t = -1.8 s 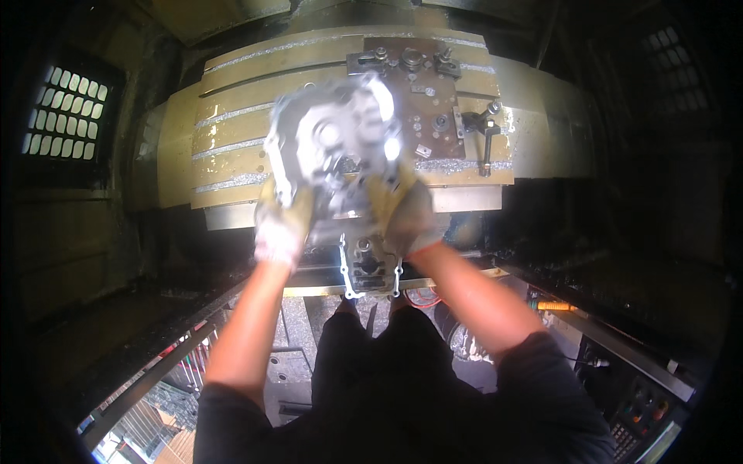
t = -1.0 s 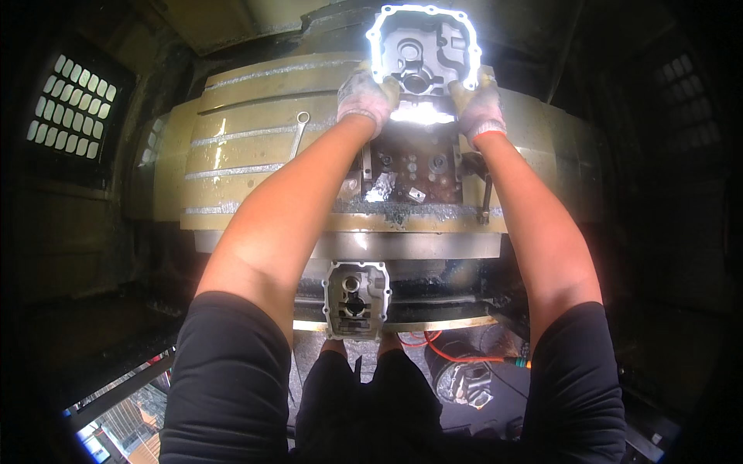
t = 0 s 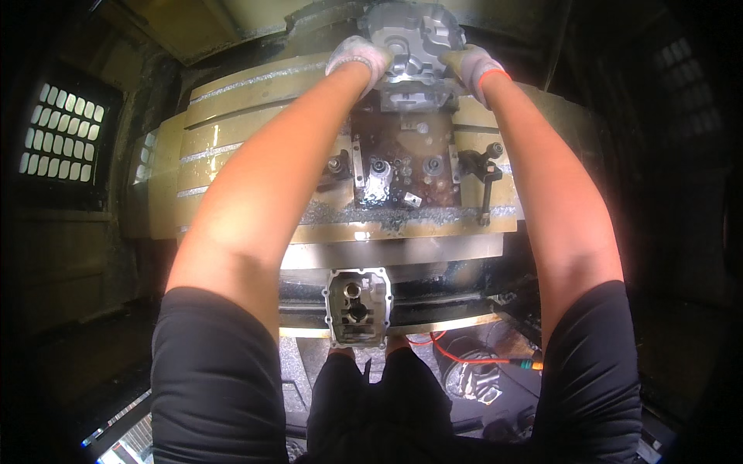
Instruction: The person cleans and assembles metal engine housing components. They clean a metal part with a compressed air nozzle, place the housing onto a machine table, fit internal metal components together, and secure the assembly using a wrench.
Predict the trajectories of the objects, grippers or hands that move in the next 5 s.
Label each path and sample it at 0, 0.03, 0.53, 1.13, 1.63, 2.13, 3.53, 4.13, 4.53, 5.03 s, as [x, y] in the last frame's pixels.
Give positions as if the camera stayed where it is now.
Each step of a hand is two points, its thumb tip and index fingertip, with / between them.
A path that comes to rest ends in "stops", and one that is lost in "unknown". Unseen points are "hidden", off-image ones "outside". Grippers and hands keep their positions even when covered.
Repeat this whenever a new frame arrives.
gray cast engine housing: [412, 52] [410, 53] [412, 52] [396, 60] [380, 63] [383, 60] [410, 46] [408, 45] [408, 43] [416, 44]
black strap clamp with nut: [345, 97] [345, 97] [345, 97] hidden hidden hidden [348, 95] [365, 89] [366, 87] [369, 84]
left hand: [394, 55]/[369, 53] [393, 56]/[368, 53] [390, 69]/[367, 57] [362, 74]/[353, 70] [350, 70]/[348, 64] [359, 68]/[356, 58] [341, 110]/[333, 84] [365, 113]/[358, 90] [367, 112]/[362, 87] [373, 97]/[362, 76]
right hand: [439, 67]/[444, 67] [439, 66]/[443, 67] [446, 86]/[446, 75] [463, 102]/[456, 77] [450, 105]/[446, 91] [438, 103]/[435, 75] [416, 63]/[423, 43] stops

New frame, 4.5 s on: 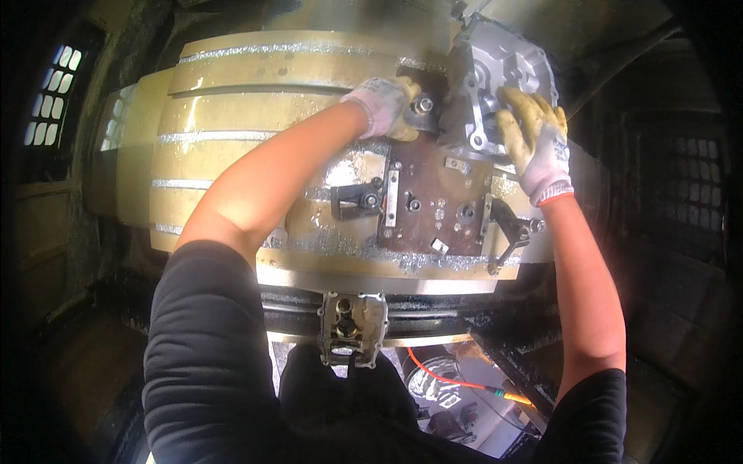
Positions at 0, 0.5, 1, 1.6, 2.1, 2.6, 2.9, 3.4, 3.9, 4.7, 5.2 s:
gray cast engine housing: [499, 86] [505, 89] [494, 115] [501, 115] [507, 116] stops
silver flanged engine housing: [353, 328] [353, 328] [353, 328] [353, 328] [361, 323] [377, 378] [402, 370] [455, 314] [456, 212] stops
black strap clamp with nut: [421, 107] [428, 107] [437, 114] hidden hidden hidden [415, 112] stops
left hand: [409, 133]/[406, 97] [421, 118]/[412, 85] [430, 109]/[426, 97] [257, 278]/[256, 281] [342, 350]/[333, 338] [359, 395]/[373, 385] [348, 383]/[379, 394] [431, 342]/[411, 299] [443, 216]/[429, 191] [446, 224]/[425, 197] [444, 231]/[420, 201]
right hand: [503, 117]/[507, 94] [505, 114]/[508, 92] [501, 112]/[510, 90] [490, 283]/[487, 270] [399, 298]/[391, 286] [417, 429]/[429, 390] [435, 384]/[440, 365] [508, 313]/[507, 300] [513, 183]/[502, 185] [508, 178]/[498, 176] [507, 190]/[503, 187]

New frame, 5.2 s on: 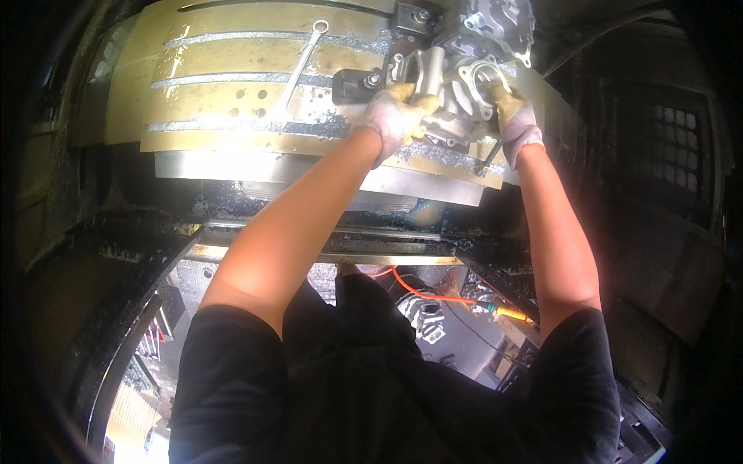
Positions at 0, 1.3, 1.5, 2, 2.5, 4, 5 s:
silver flanged engine housing: [447, 95] [463, 120] [463, 118] [455, 122] [451, 103] [437, 97] [423, 94]
silver combination wrench: [298, 72] [298, 72] [298, 72] [298, 72] [298, 72] [298, 72] [368, 37]
black slotted clamp with bolt: [497, 121] [497, 121] [498, 116] [502, 113] [520, 110] [525, 118] [525, 118]
short black strap clamp: [356, 86] [356, 86] [356, 86] [356, 86] [356, 86] [376, 86] [368, 79]
left hand: [440, 104]/[415, 91] [507, 104]/[505, 92] [511, 106]/[509, 93] [509, 106]/[507, 92] [526, 106]/[514, 85] [377, 85]/[372, 78] [367, 87]/[352, 93]
right hand: [492, 85]/[488, 88] [504, 112]/[503, 101] [506, 131]/[511, 103] [512, 130]/[518, 112] [513, 111]/[518, 90] [465, 55]/[482, 25] [502, 54]/[511, 35]

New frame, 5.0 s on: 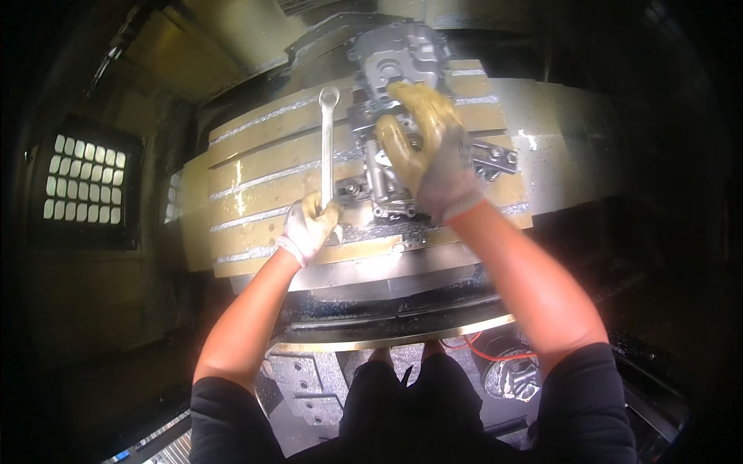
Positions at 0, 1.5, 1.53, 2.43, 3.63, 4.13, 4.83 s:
silver combination wrench: [327, 157] [519, 70] [528, 72] [451, 69] [457, 103] [470, 96] [533, 155]
left hand: [338, 201]/[336, 207] [329, 31]/[320, 38] [343, 37]/[330, 36] [442, 182]/[461, 169] [441, 178]/[459, 169] [443, 170]/[458, 168] [426, 200]/[435, 175]
right hand: [389, 125]/[396, 94] [515, 88]/[504, 91] [526, 89]/[514, 95] [448, 81]/[457, 64] [475, 104]/[488, 100] [489, 98]/[505, 95] [537, 163]/[557, 173]

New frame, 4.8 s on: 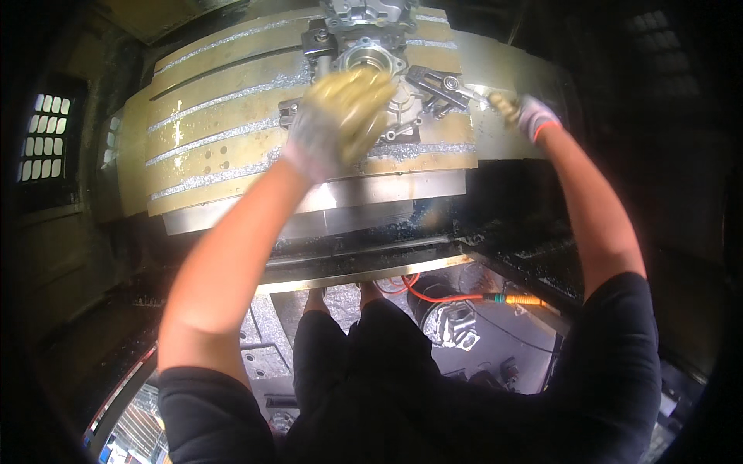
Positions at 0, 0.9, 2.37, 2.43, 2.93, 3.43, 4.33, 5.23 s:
silver combination wrench: [482, 97] [424, 110] [430, 128] [428, 125] [448, 131] [486, 131] [410, 111] [483, 125]
left hand: [374, 116]/[385, 91] [283, 294]/[285, 285] [318, 263]/[320, 254] [315, 260]/[318, 250] [346, 207]/[348, 196] [452, 117]/[453, 84] [411, 81]/[397, 71] [391, 83]/[406, 63]
right hand: [486, 104]/[505, 117] [391, 115]/[377, 122] [412, 156]/[404, 152] [403, 148]/[396, 145] [445, 157]/[429, 158] [505, 150]/[493, 155] [383, 127]/[369, 119] [503, 142]/[501, 167]

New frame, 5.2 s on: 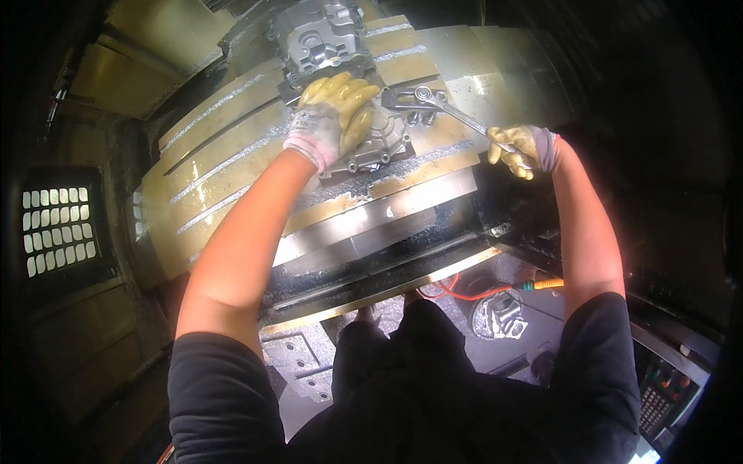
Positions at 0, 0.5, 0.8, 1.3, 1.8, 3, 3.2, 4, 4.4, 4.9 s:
silver combination wrench: [469, 122] [417, 138] [397, 130] [326, 187] [322, 196] [262, 157] [257, 129] [284, 123] [271, 112] [280, 78]
left hand: [365, 114]/[373, 89] [367, 118]/[377, 91] [369, 115]/[376, 86] [337, 196]/[355, 205] [325, 212]/[325, 188] [238, 166]/[232, 162] [243, 147]/[233, 149] [282, 149]/[282, 156] [220, 124]/[228, 118] [217, 51]/[232, 51]
right hand: [492, 134]/[499, 158] [414, 164]/[396, 177] [380, 147]/[361, 155] [362, 240]/[350, 236] [291, 123]/[295, 81] [289, 125]/[296, 83] [288, 125]/[299, 81] [300, 122]/[301, 80] [309, 119]/[300, 79] [309, 124]/[303, 81]

